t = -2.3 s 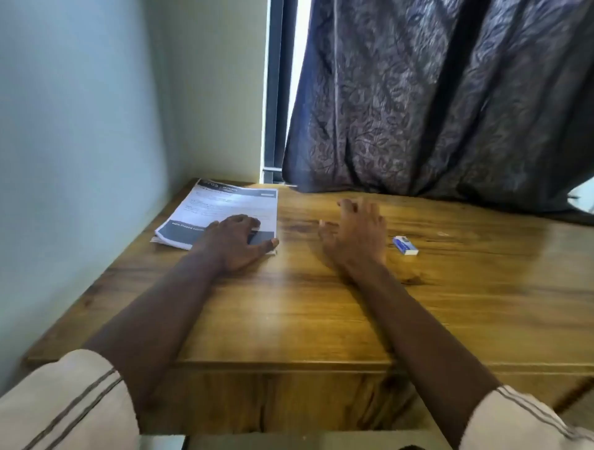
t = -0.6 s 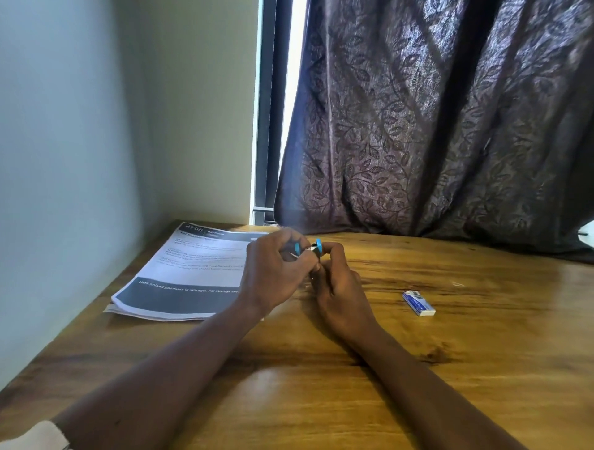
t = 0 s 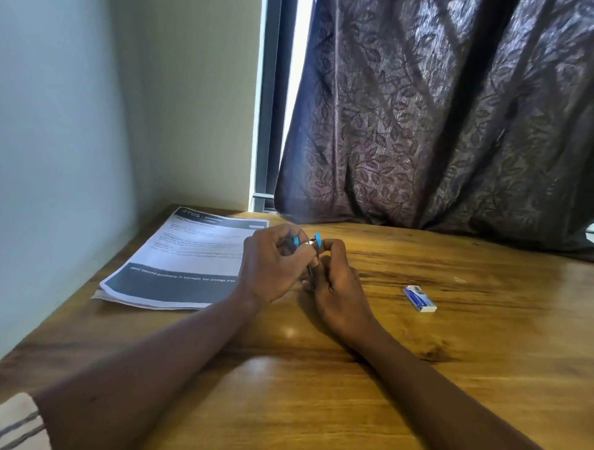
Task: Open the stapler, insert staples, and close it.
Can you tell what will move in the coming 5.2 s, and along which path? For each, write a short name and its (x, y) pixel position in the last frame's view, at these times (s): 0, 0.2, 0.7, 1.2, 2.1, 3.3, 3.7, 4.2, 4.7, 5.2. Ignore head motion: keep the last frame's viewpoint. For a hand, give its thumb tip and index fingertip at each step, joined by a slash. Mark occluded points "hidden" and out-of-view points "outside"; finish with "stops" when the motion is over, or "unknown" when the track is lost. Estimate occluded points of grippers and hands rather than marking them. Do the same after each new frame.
blue and silver stapler: (309, 249) (315, 247) (321, 250) (350, 244) (318, 264) (340, 297) (339, 298) (321, 291) stops
left hand: (308, 247)/(311, 247) (314, 246)/(317, 247) (324, 249)/(326, 251) (295, 237)/(307, 235) (292, 226)/(300, 222) (319, 255)/(321, 245) (309, 256)/(315, 249) (293, 249)/(298, 242) (302, 253)/(304, 238) (308, 258)/(306, 236)
right hand: (311, 261)/(311, 246) (314, 259)/(315, 251) (317, 259)/(318, 251) (378, 243)/(388, 236) (326, 251)/(314, 263) (322, 258)/(310, 278) (322, 263)/(312, 278) (318, 270)/(303, 272) (312, 269)/(314, 256) (311, 268)/(310, 258)

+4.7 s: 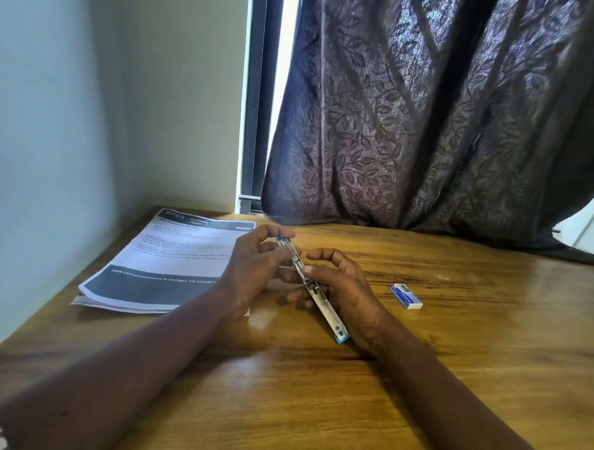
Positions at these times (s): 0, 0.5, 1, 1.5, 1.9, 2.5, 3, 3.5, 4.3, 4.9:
blue and silver stapler: (311, 286) (315, 289) (319, 287) (314, 292) (311, 292) (311, 291) (331, 290) (334, 282) (327, 304) (338, 304)
short strip of staples: hidden hidden hidden hidden hidden hidden (288, 256) (290, 286) hidden hidden
left hand: (292, 252)/(294, 238) (298, 257)/(296, 235) (306, 268)/(302, 247) (303, 264)/(299, 256) (299, 272)/(294, 263) (302, 262)/(299, 259) (286, 252)/(287, 247) (291, 280)/(296, 280) (316, 300)/(308, 287) (319, 305)/(321, 297)
right hand: (303, 268)/(305, 255) (302, 267)/(300, 257) (303, 266)/(317, 248) (299, 274)/(315, 252) (297, 277)/(310, 252) (301, 264)/(306, 253) (325, 260)/(324, 253) (333, 265)/(329, 257) (343, 299)/(346, 299) (406, 279)/(411, 282)

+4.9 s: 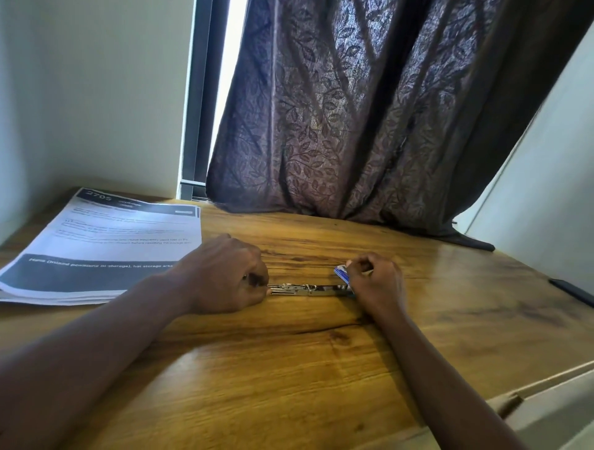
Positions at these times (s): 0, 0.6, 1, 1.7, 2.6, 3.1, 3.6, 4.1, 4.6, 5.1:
blue and white staple box: (345, 274) (297, 230) (266, 236) (265, 236) (271, 240) (269, 245) (269, 247) (275, 243) (288, 232) (281, 237)
left hand: (274, 286)/(275, 279) (268, 246)/(266, 226) (244, 238)/(249, 223) (237, 235)/(244, 224) (244, 236)/(249, 229) (245, 245)/(249, 244) (242, 245)/(244, 246) (241, 236)/(243, 242) (240, 282)/(245, 286) (243, 268)/(248, 262)
right hand: (348, 261)/(352, 264) (293, 241)/(296, 223) (262, 249)/(263, 228) (273, 246)/(262, 232) (280, 246)/(266, 235) (276, 249)/(264, 238) (276, 251)/(262, 241) (281, 251)/(268, 239) (296, 242)/(286, 226) (290, 245)/(277, 230)

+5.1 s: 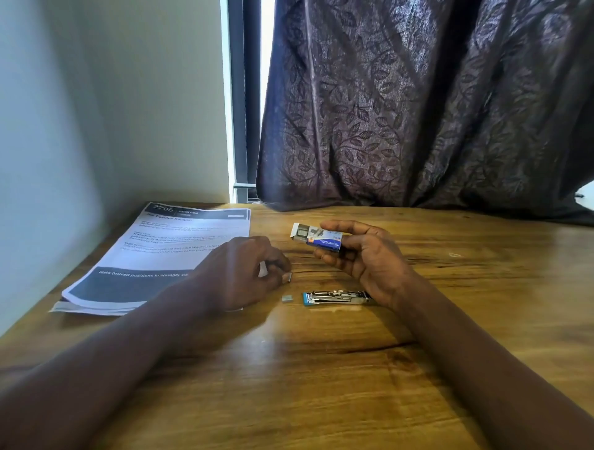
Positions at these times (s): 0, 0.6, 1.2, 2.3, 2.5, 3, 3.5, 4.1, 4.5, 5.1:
blue and silver stapler: (339, 298) (339, 298) (339, 298) (339, 298) (339, 298) (339, 298) (339, 298) (339, 298) (339, 298) (325, 271)
blue and white staple box: (322, 238) (317, 241) (305, 240) (304, 243) (302, 245) (305, 240) (305, 241) (304, 240) (301, 262) (300, 278)
left hand: (286, 272)/(292, 266) (287, 268)/(284, 265) (279, 233)/(279, 227) (281, 242)/(278, 234) (282, 245)/(280, 229) (272, 235)/(282, 230) (283, 240)/(283, 231) (305, 264)/(302, 220) (299, 268)/(300, 247) (307, 259)/(304, 246)
right hand: (337, 245)/(320, 229) (336, 246)/(318, 233) (321, 250)/(307, 232) (320, 252)/(306, 233) (320, 252)/(304, 236) (320, 246)/(309, 231) (327, 251)/(308, 234) (327, 239)/(309, 230) (329, 270)/(326, 267) (339, 278)/(335, 273)

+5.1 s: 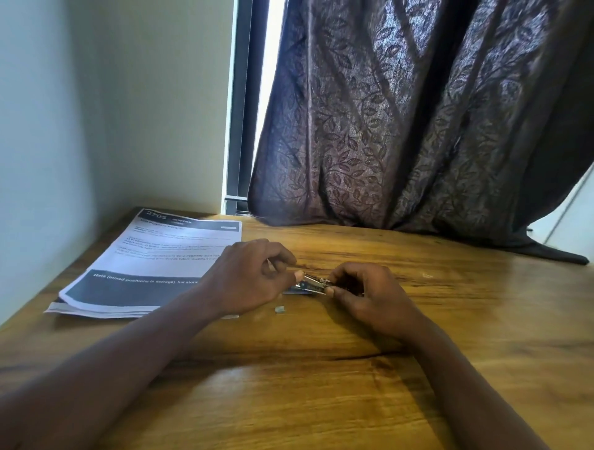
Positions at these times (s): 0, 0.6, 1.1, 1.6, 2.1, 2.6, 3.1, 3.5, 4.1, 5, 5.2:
blue and silver stapler: (317, 283) (315, 270) (315, 262) (314, 269) (342, 308) (342, 318) (332, 309) (339, 287) (341, 275) (318, 288) (324, 295)
short strip of staples: (279, 309) (279, 309) (279, 309) (279, 309) (279, 309) (279, 309) (279, 309) (279, 309) (289, 290) hidden hidden
left hand: (301, 272)/(297, 260) (290, 251)/(294, 244) (305, 262)/(310, 250) (310, 269)/(312, 253) (306, 265)/(309, 253) (300, 262)/(305, 255) (289, 253)/(294, 254) (288, 253)/(284, 252) (293, 285)/(291, 286) (280, 258)/(286, 244) (289, 263)/(292, 252)
right hand: (327, 291)/(325, 286) (312, 280)/(311, 265) (317, 259)/(315, 286) (315, 266)/(311, 285) (316, 265)/(304, 280) (321, 279)/(313, 263) (323, 274)/(318, 286) (342, 262)/(320, 264) (348, 257)/(332, 251) (311, 273)/(299, 264) (308, 281)/(296, 268)

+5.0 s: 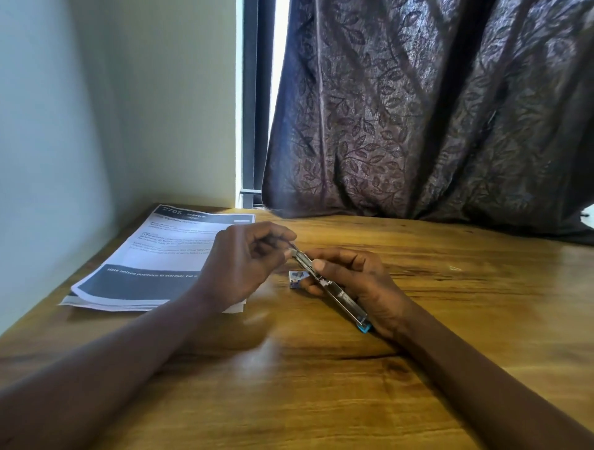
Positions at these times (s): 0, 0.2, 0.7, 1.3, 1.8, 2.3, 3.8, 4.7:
blue and silver stapler: (325, 283) (329, 291) (328, 289) (330, 297) (323, 292) (318, 286) (319, 273) (299, 255)
left hand: (287, 252)/(293, 237) (296, 257)/(298, 246) (294, 258)/(301, 241) (300, 266)/(306, 251) (297, 262)/(291, 246) (299, 268)/(285, 236) (292, 244)/(299, 237) (266, 219)/(263, 208)
right hand: (317, 267)/(306, 258) (313, 275)/(303, 262) (310, 280)/(303, 263) (305, 281)/(303, 262) (303, 283)/(300, 264) (303, 281)/(301, 264) (316, 268)/(317, 265) (326, 273)/(326, 244)

